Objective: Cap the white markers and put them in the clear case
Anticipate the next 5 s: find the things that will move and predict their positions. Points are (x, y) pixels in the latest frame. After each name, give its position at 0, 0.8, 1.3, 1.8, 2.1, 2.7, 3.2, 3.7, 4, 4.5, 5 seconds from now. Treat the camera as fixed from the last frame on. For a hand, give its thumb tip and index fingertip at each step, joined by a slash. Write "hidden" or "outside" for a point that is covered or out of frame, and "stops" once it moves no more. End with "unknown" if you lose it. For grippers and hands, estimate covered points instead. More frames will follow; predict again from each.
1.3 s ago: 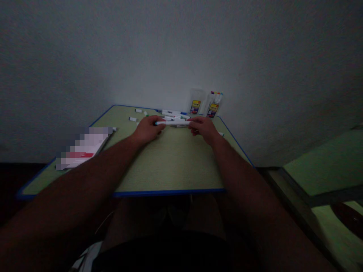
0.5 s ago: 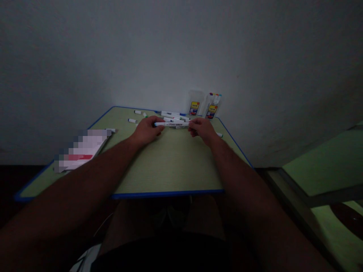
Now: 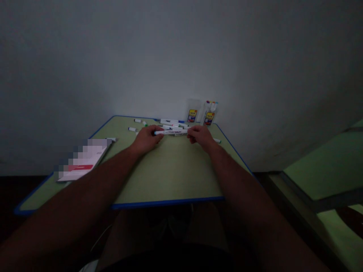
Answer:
left hand: (163, 135)/(164, 131) (162, 135)/(163, 131) (162, 135)/(162, 131) (162, 136)/(163, 132) (163, 136)/(163, 131) (162, 135)/(162, 130) (161, 131)/(161, 123) (162, 131)/(162, 123) (161, 131)/(162, 123) (162, 134)/(161, 129) (164, 138)/(163, 135)
right hand: (187, 131)/(188, 133) (189, 130)/(189, 129) (189, 131)/(188, 130) (190, 132)/(189, 130) (190, 132)/(190, 130) (190, 131)/(190, 130) (184, 145)/(185, 141) (184, 146)/(185, 143) (184, 145)/(185, 142) (189, 135)/(189, 131) (190, 128)/(191, 127)

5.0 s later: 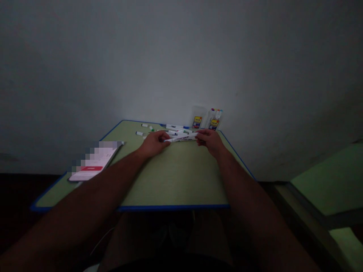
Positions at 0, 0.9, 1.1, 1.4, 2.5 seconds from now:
white marker with blue end: (182, 138) (199, 133) (202, 132) (204, 130) (212, 123)
left hand: (170, 143)/(168, 141) (173, 153)/(175, 145) (174, 154)/(176, 149) stops
right hand: (196, 135)/(197, 133) (209, 128)/(211, 127) (212, 125)/(214, 125) (215, 122)/(216, 123) (225, 113)/(227, 113)

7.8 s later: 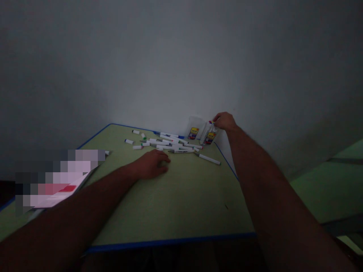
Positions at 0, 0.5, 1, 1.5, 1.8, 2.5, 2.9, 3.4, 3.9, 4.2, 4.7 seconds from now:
right hand: (216, 124)/(214, 122) (215, 125)/(213, 123) (214, 125)/(212, 123) (215, 124)/(212, 123) (215, 125)/(212, 123) (216, 125)/(213, 123) (216, 125)/(214, 122) (215, 125)/(214, 123) (215, 124)/(214, 122) (218, 118)/(216, 118) (207, 139)/(205, 139)

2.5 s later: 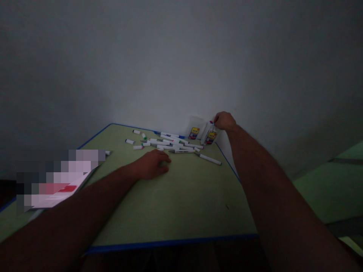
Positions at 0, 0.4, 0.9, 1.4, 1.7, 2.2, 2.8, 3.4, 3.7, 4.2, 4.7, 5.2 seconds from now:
white marker with green end: (210, 159) (210, 159) (210, 159) (210, 159) (210, 159) (210, 159) (210, 159) (210, 159) (210, 159) (207, 161) (202, 164) (207, 158)
left hand: (167, 169)/(171, 162) (167, 169)/(171, 162) (167, 169)/(171, 163) (167, 169)/(170, 163) (167, 169)/(170, 162) (167, 166)/(169, 162) (158, 153)/(158, 152) (136, 135)/(133, 136) (139, 138)/(135, 136) (141, 140)/(138, 139) (141, 139)/(139, 140) (155, 152)/(157, 149)
right hand: (217, 125)/(214, 123) (217, 125)/(214, 122) (216, 125)/(214, 122) (216, 124)/(215, 122) (219, 118)/(217, 118) (207, 139)/(206, 139) (209, 143)/(208, 150) (217, 148)/(214, 147) (214, 154)/(212, 152) (208, 162)/(206, 160) (204, 164)/(202, 162) (203, 156)/(203, 151)

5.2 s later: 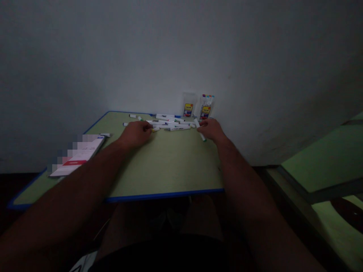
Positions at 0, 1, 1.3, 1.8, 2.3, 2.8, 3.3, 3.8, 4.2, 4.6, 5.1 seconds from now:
white marker with green end: (200, 130) (205, 130) (207, 131) (207, 130) (208, 130) (206, 130) (198, 133) (188, 132) (181, 130) stops
white marker cap with green end: (193, 125) (193, 125) (193, 125) (192, 129) (191, 133) (190, 137) (161, 136) (159, 134) stops
left hand: (151, 131)/(153, 129) (159, 134)/(161, 130) (176, 134)/(178, 130) (192, 128)/(192, 127) (193, 129)/(194, 128) (189, 139)/(192, 134) (163, 132)/(163, 132) (159, 131)/(160, 129) stops
right hand: (198, 130)/(199, 127) (201, 127)/(204, 131) (202, 127)/(204, 132) (201, 126)/(204, 131) (203, 127)/(206, 132) (202, 126)/(204, 130) (197, 130)/(199, 135) (187, 127)/(189, 130) (180, 124)/(181, 128) stops

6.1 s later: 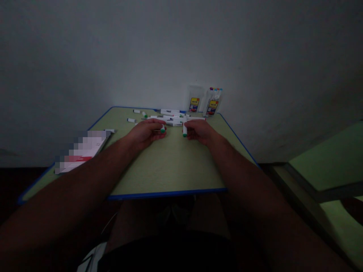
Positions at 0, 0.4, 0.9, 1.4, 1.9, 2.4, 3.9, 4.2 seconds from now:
white marker with green end: (185, 128) (185, 127) (185, 127) (185, 126) (187, 124) (187, 126) (183, 121) (185, 122)
right hand: (184, 125)/(185, 126) (184, 126)/(185, 126) (184, 127)/(184, 127) (184, 127)/(185, 127) (186, 121)/(186, 116) (186, 122)/(185, 117) (185, 125)/(185, 124) (186, 124)/(186, 122)

